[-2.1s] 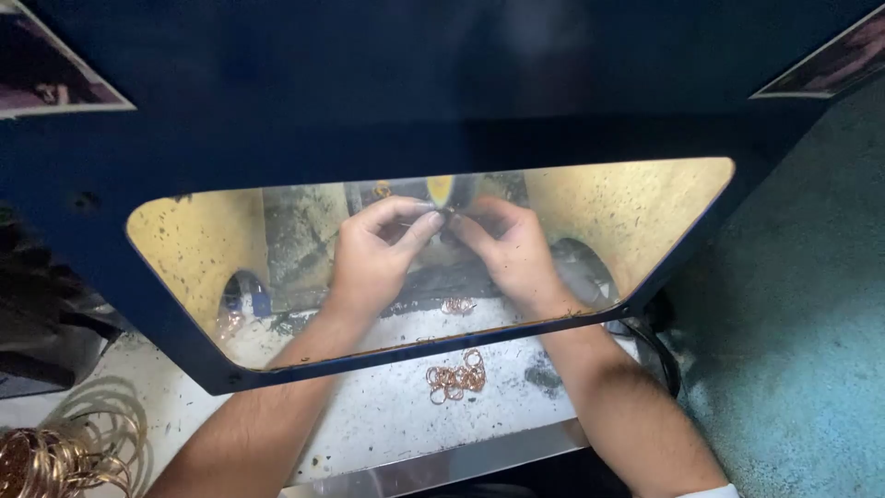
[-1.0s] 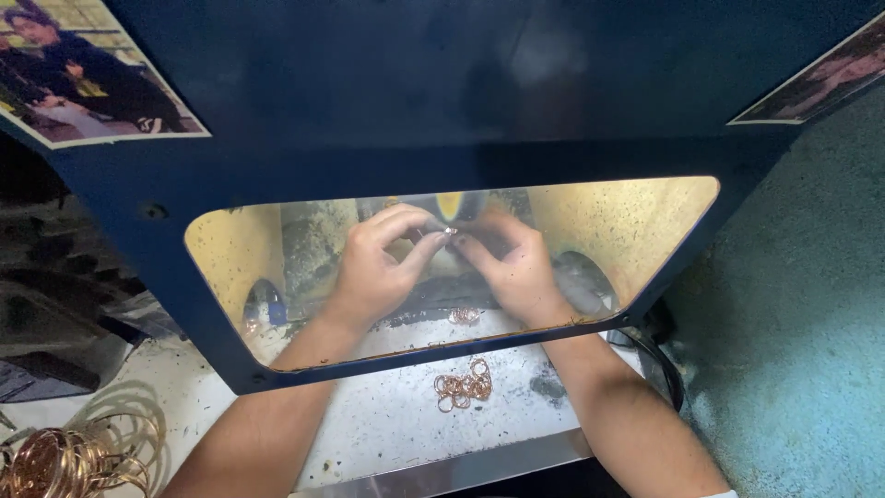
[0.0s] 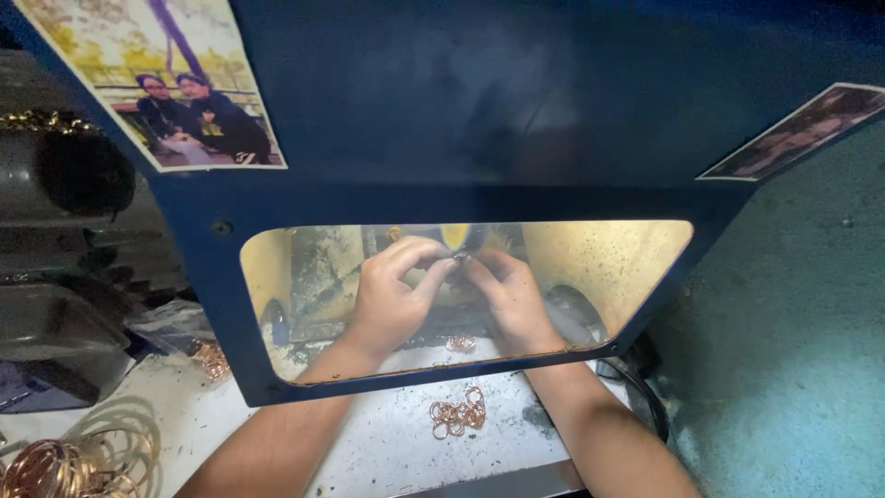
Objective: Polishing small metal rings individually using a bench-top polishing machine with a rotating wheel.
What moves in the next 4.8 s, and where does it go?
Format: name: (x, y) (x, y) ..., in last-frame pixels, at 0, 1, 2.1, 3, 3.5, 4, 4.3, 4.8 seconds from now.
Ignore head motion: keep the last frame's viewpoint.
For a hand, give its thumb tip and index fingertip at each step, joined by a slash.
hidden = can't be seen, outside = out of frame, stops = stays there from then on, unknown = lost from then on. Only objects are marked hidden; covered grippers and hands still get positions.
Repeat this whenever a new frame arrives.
small rose-gold metal ring: (459, 256) (456, 270) (444, 263) (448, 256) (452, 273) (455, 260) stops
right hand: (451, 260)/(447, 268) (455, 282)/(455, 274) (477, 260)/(467, 276) (446, 260)/(440, 274) (454, 279)/(455, 269) (456, 260)/(462, 259) stops

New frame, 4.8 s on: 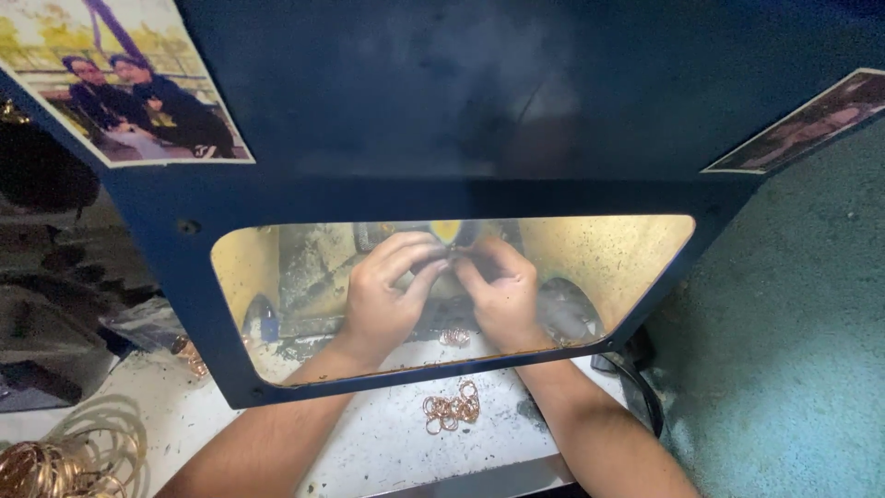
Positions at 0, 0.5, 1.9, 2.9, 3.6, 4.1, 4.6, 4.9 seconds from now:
small rose-gold metal ring: (451, 252) (455, 253) (455, 252) (449, 271) (454, 257) stops
right hand: (454, 257)/(457, 250) (456, 258)/(461, 253) (456, 251)/(457, 256) (449, 276)/(450, 270) (462, 256)/(462, 257) (455, 253)/(462, 255) stops

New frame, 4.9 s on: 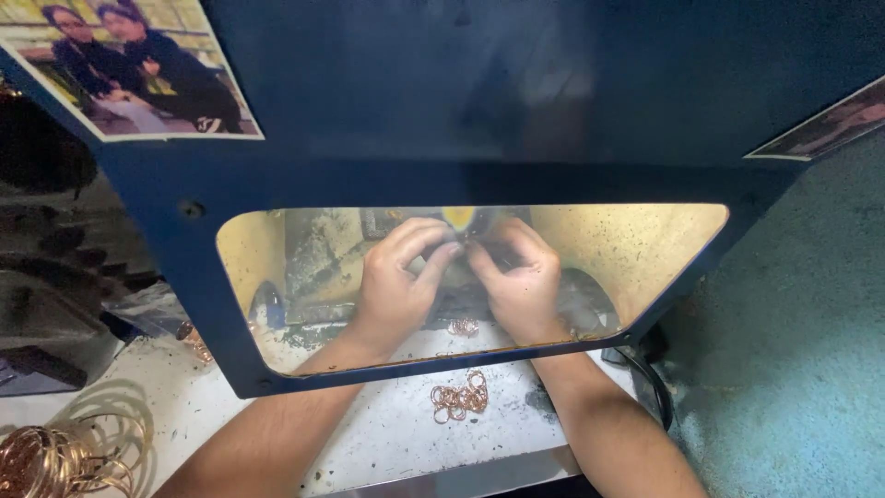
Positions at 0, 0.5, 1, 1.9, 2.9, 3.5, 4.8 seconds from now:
small rose-gold metal ring: (463, 238) (463, 238) (469, 241) (469, 246) (465, 324) hidden hidden
left hand: (455, 242)/(460, 236) (454, 241)/(460, 235) (461, 246)/(465, 240) (467, 255)/(466, 250) (446, 257)/(443, 264) (446, 256)/(442, 263) (463, 264)/(460, 262)
right hand: (464, 237)/(472, 239) (461, 238)/(470, 240) (467, 241)/(481, 238) (469, 247)/(462, 245) (471, 313)/(460, 314) (452, 418)/(451, 379) (465, 266)/(465, 251)

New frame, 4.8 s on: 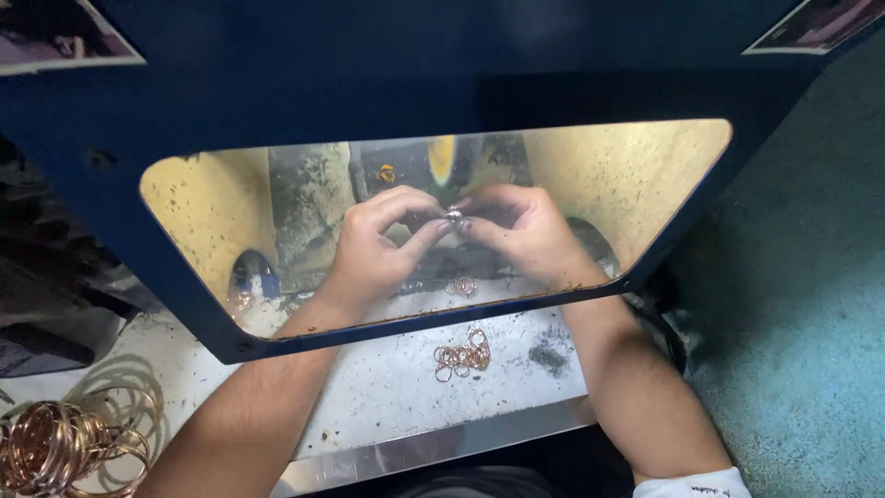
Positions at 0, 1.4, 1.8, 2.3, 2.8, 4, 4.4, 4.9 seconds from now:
small rose-gold metal ring: (454, 216) (444, 190) (447, 208) (440, 186) (440, 187) (449, 193) (440, 184) (449, 191)
left hand: (450, 221)/(446, 218) (437, 190)/(439, 185) (441, 209)/(441, 202) (433, 191)/(436, 186) (435, 191)/(436, 185) (445, 197)/(449, 190) (438, 190)/(441, 184) (439, 193)/(441, 187)
right hand: (454, 224)/(454, 208) (435, 188)/(437, 203) (451, 205)/(454, 200) (431, 192)/(437, 193) (435, 192)/(434, 198) (443, 192)/(443, 197) (435, 190)/(438, 205) (447, 197)/(452, 193)

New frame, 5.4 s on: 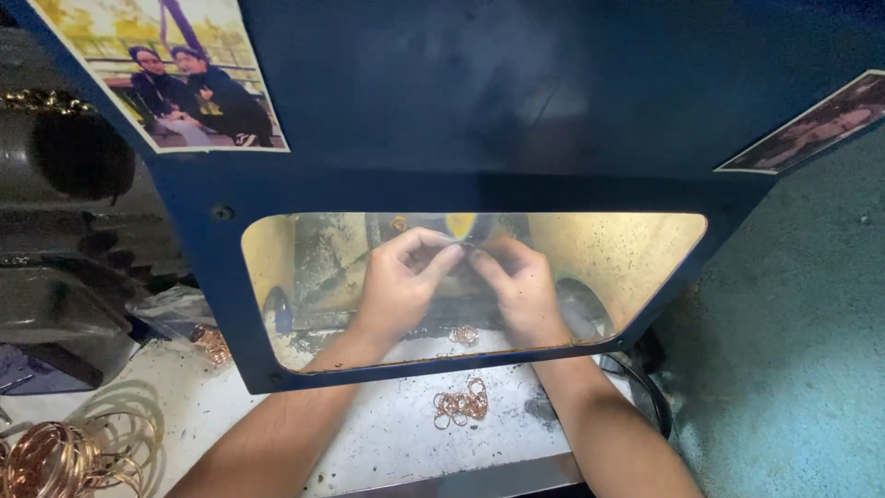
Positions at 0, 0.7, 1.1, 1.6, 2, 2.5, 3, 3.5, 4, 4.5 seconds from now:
small rose-gold metal ring: (465, 245) (470, 280) (468, 275) (466, 276) (464, 271) (444, 254) (456, 269) (458, 270) (468, 260) (469, 260)
left hand: (458, 250)/(459, 244) (465, 275)/(468, 273) (460, 271)/(465, 276) (457, 280)/(458, 278) (461, 278)/(456, 272) (441, 256)/(442, 249) (448, 264)/(454, 260) (451, 263)/(460, 257) (463, 266)/(466, 261) (464, 270)/(464, 256)
right hand: (463, 248)/(463, 249) (472, 288)/(473, 283) (475, 281)/(473, 271) (467, 276)/(479, 277) (466, 274)/(478, 270) (481, 259)/(481, 252) (461, 269)/(464, 265) (458, 275)/(461, 268) (466, 261)/(471, 254) (467, 262)/(470, 260)

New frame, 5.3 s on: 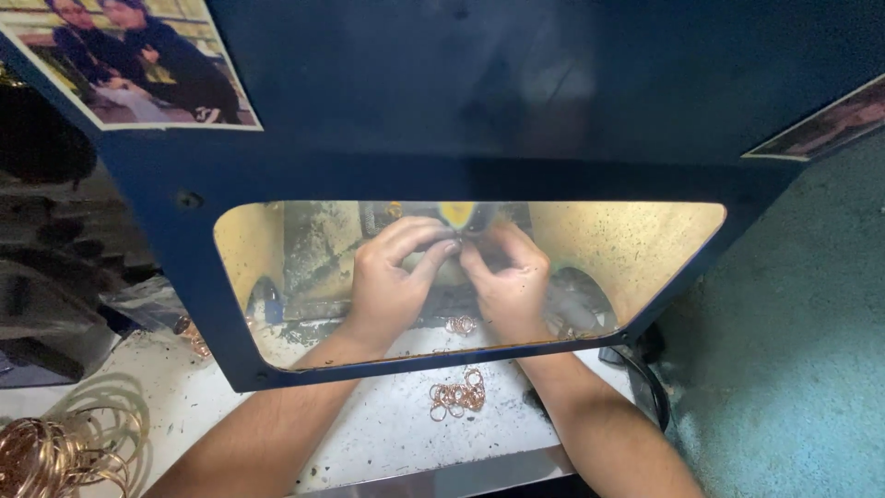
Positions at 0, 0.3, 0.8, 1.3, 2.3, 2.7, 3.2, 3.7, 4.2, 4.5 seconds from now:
small rose-gold metal ring: (458, 238) (459, 238) (463, 254) (454, 256) (457, 241) stops
left hand: (454, 241)/(457, 234) (452, 244)/(456, 237) (461, 261)/(458, 248) (458, 251)/(464, 244) (454, 246)/(454, 238) (454, 253)/(455, 245) (452, 246)/(458, 239) (455, 251)/(462, 241) (450, 242)/(457, 237) (451, 244)/(460, 241)
right hand: (456, 236)/(462, 237) (457, 240)/(462, 239) (462, 265)/(465, 259) (453, 261)/(460, 259) (461, 240)/(464, 240) (460, 246)/(462, 242) (458, 243)/(463, 238) (459, 244)/(467, 239) (451, 237)/(459, 236) (461, 239)/(469, 241)

